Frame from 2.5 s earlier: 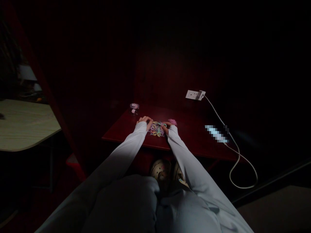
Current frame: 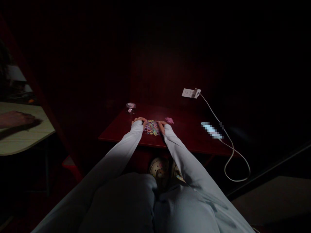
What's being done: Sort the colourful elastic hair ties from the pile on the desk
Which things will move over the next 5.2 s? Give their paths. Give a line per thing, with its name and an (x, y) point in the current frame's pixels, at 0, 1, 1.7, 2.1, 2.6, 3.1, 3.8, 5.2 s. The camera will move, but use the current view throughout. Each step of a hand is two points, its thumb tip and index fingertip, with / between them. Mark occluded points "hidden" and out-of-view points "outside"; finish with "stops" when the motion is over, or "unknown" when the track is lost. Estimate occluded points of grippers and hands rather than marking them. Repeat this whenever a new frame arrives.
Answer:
left hand: (145, 122)/(146, 123) (151, 122)/(152, 125) (152, 122)/(152, 124) (152, 122)/(153, 124) (152, 122)/(153, 125) (152, 122)/(153, 126) (151, 123)/(152, 127) (145, 119)/(147, 123)

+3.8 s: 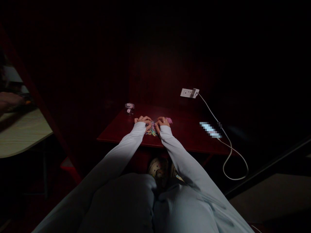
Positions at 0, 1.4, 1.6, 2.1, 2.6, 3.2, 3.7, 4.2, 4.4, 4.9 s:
left hand: (150, 123)/(151, 127) (144, 119)/(146, 123) (146, 120)/(147, 124) (151, 122)/(152, 124) (149, 121)/(150, 123) (150, 123)/(150, 122) (156, 134)/(156, 122) (153, 128)/(155, 123) (151, 125)/(153, 121) (146, 123)/(151, 121)
right hand: (155, 123)/(154, 125) (163, 121)/(161, 122) (161, 121)/(160, 123) (158, 122)/(157, 124) (176, 120)/(176, 122) (177, 119)/(175, 122) (160, 123)/(160, 126) (164, 117)/(160, 119) (160, 120)/(157, 121) (160, 123)/(156, 123)

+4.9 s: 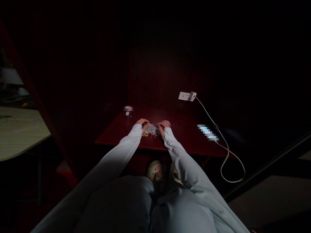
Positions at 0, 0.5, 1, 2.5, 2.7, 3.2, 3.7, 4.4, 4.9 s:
left hand: (145, 126)/(149, 124) (150, 131)/(150, 126) (148, 128)/(150, 126) (147, 125)/(148, 124) (147, 125)/(148, 124) (148, 125)/(149, 124) (148, 125)/(149, 125) (148, 126)/(150, 124) (149, 129)/(150, 124)
right hand: (158, 125)/(155, 126) (154, 130)/(152, 128) (152, 131)/(152, 128) (153, 129)/(152, 129) (154, 129)/(152, 128) (160, 126)/(156, 125) (158, 127)/(156, 127) (153, 129)/(152, 129) (150, 134)/(152, 126)

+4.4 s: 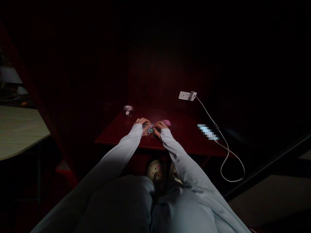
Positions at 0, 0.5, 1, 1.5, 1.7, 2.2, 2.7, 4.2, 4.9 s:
left hand: (148, 125)/(150, 124) (149, 128)/(150, 123) (148, 127)/(150, 123) (146, 125)/(149, 123) (147, 124)/(149, 123) (149, 130)/(149, 126) (148, 132)/(149, 127) (150, 128)/(150, 125) (151, 130)/(151, 125)

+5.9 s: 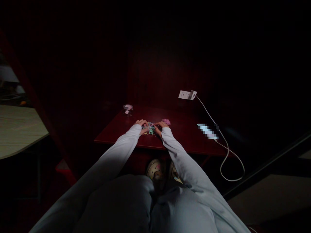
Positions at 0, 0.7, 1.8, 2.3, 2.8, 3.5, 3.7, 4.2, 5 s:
left hand: (146, 129)/(147, 127) (147, 128)/(149, 126) (150, 127)/(150, 126) (149, 126)/(149, 126) (150, 126)/(150, 126) (150, 126)/(150, 127) (150, 128)/(150, 128) (153, 129)/(152, 128) (155, 128)/(154, 126)
right hand: (154, 126)/(153, 126) (154, 126)/(153, 126) (153, 125)/(154, 127) (152, 126)/(152, 127) (151, 127)/(151, 128) (152, 126)/(152, 127) (153, 125)/(154, 127) (155, 131)/(158, 134) (160, 129)/(161, 131)

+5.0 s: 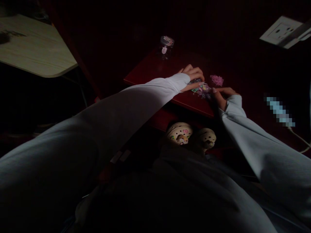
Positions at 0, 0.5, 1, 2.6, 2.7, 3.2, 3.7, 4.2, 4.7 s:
pile of colourful hair ties: (203, 91) (214, 83) (214, 83) (214, 83) (214, 83) (215, 85) (217, 82) (213, 83) (210, 85)
pink hair tie: (211, 91) (253, 85) (236, 82) hidden hidden hidden hidden hidden hidden
left hand: (203, 83)/(200, 81) (200, 87)/(206, 83) (198, 72)/(201, 72) (193, 66)/(192, 71) (193, 67)/(191, 71) (198, 78)/(201, 78) (192, 86)/(198, 86) (193, 86)/(197, 84) (198, 76)/(196, 74)
right hand: (213, 87)/(210, 91) (256, 83)/(246, 91) (242, 83)/(236, 86) unknown

